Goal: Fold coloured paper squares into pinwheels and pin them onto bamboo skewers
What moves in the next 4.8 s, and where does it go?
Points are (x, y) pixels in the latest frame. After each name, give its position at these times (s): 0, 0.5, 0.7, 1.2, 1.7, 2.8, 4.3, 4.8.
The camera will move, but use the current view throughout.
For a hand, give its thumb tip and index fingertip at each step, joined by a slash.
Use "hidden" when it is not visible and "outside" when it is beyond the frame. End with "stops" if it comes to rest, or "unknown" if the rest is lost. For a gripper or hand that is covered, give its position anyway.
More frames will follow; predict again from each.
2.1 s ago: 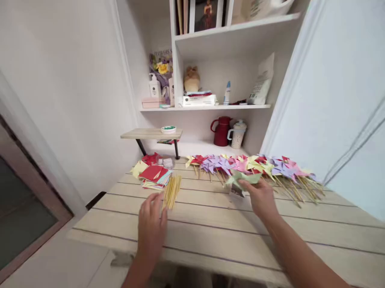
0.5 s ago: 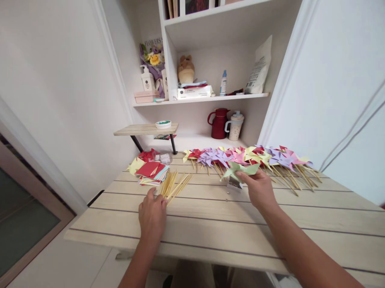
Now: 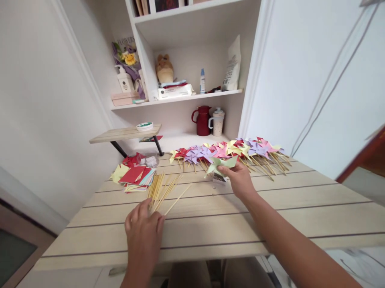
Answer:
light green paper pinwheel: (218, 165) (219, 163) (218, 163) (216, 165) (216, 166) (217, 165) (209, 170) (208, 169)
single bamboo skewer: (177, 200) (183, 206) (183, 206) (183, 206) (190, 214) (203, 211) (194, 196) (190, 197)
bunch of bamboo skewers: (159, 190) (157, 186) (159, 180) (158, 189) stops
left hand: (160, 218)/(161, 222) (169, 194)/(186, 190) (167, 191)/(173, 187) (173, 204)/(174, 213) (179, 209)/(193, 206) (195, 217)/(196, 219) (187, 202)/(190, 204) (189, 200)/(192, 193)
right hand: (218, 168)/(219, 165) (219, 167)/(220, 165) (219, 167)/(220, 165) (217, 169)/(218, 167) (217, 169)/(218, 166) (217, 169)/(218, 166) (209, 174)/(207, 173) (207, 173)/(206, 174)

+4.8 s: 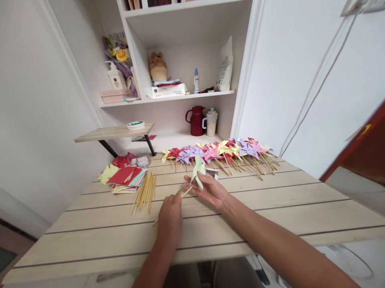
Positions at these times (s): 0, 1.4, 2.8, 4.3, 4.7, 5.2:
light green paper pinwheel: (199, 170) (197, 187) (197, 189) stops
single bamboo skewer: (180, 198) (191, 180) (196, 182) (196, 180) (198, 181) (200, 182)
left hand: (179, 201)/(183, 194) (185, 188)/(191, 180) (189, 191)/(196, 186) (187, 190)/(194, 181) stops
right hand: (197, 173)/(196, 174) (199, 183)/(197, 181) (200, 184)/(198, 186) stops

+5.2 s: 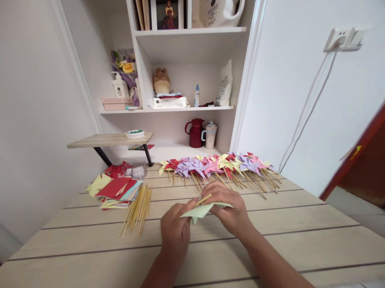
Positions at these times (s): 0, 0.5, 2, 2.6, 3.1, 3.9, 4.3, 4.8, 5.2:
single bamboo skewer: (203, 200) (181, 193) (201, 200) (201, 201) (200, 201) (200, 201) (200, 203) stops
left hand: (187, 211)/(198, 200) (181, 194)/(186, 192) (191, 210)/(200, 206) (193, 209)/(201, 207) (192, 210)/(201, 207) (192, 210)/(200, 208) (190, 216)/(198, 208) (186, 216)/(197, 211) (189, 220)/(198, 213)

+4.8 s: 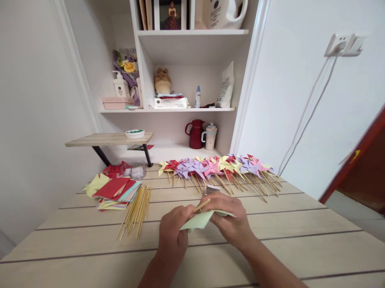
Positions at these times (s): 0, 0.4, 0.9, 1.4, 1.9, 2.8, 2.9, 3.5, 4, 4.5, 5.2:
light green paper pinwheel: (202, 218) (205, 221) (208, 219) (208, 216) (206, 214) (197, 194) (181, 186) (163, 185) (156, 184) (159, 183) (216, 144)
single bamboo skewer: (201, 206) (202, 208) (203, 211) (200, 207) (198, 207) (185, 199) (178, 204) (174, 217) (170, 213) (171, 212) (210, 174)
left hand: (186, 218)/(197, 213) (189, 223)/(199, 215) (193, 219)/(199, 211) (189, 211)/(195, 205) (190, 210)/(196, 206) (187, 198)/(194, 199) (180, 192)/(186, 195) (170, 192)/(169, 193) (164, 193)/(163, 190) (166, 191)/(166, 191) (162, 191)/(165, 196)
right hand: (204, 213)/(200, 213) (205, 212)/(201, 214) (208, 211)/(203, 212) (206, 202)/(205, 190) (207, 201)/(206, 202) (202, 195)/(205, 174) (208, 189)/(215, 168) (187, 207)/(190, 219) (180, 230)/(180, 232) (179, 230)/(181, 232) (208, 187)/(210, 193)

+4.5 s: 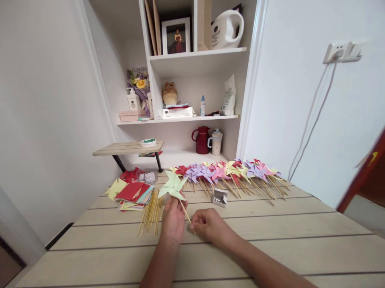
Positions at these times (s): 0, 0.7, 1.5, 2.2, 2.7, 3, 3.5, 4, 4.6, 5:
light green paper pinwheel: (173, 186) (221, 151) (186, 160) (186, 171) stops
single bamboo skewer: (185, 211) (218, 178) (186, 178) (189, 186) stops
left hand: (180, 193)/(179, 193) (175, 194)/(178, 198) (187, 197)/(190, 203) (189, 200)/(193, 207) (187, 204)/(191, 208) (186, 203)/(190, 210) (151, 202)/(157, 199) (135, 193)/(136, 190) (129, 213)/(136, 196) (128, 192)/(129, 196)
right hand: (192, 228)/(194, 230) (216, 190)/(218, 196) (187, 189)/(189, 192) (191, 186)/(194, 193) (176, 196)/(178, 208) (185, 197)/(183, 208) (191, 194)/(187, 203) (183, 202)/(181, 211) (178, 210)/(179, 218) (179, 207)/(179, 214)

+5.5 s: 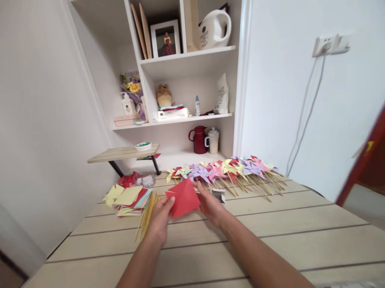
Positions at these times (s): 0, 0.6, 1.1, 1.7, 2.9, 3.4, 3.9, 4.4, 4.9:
red paper square: (183, 198) (191, 193) (194, 199) (183, 199) (183, 196) (183, 195) (183, 194) (186, 194) (187, 194)
left hand: (176, 196)/(176, 195) (180, 195)/(184, 193) (187, 199)/(187, 199) (166, 192)/(184, 189) (172, 193)/(179, 185) (174, 194)/(182, 186) (175, 194)/(183, 186) (165, 192)/(183, 185) (161, 193)/(184, 186)
right hand: (196, 183)/(188, 185) (198, 186)/(200, 181) (193, 192)/(195, 188) (190, 200)/(185, 204) (193, 190)/(196, 181) (194, 191)/(194, 185) (193, 191)/(191, 185) (195, 192)/(194, 183) (197, 192)/(194, 182)

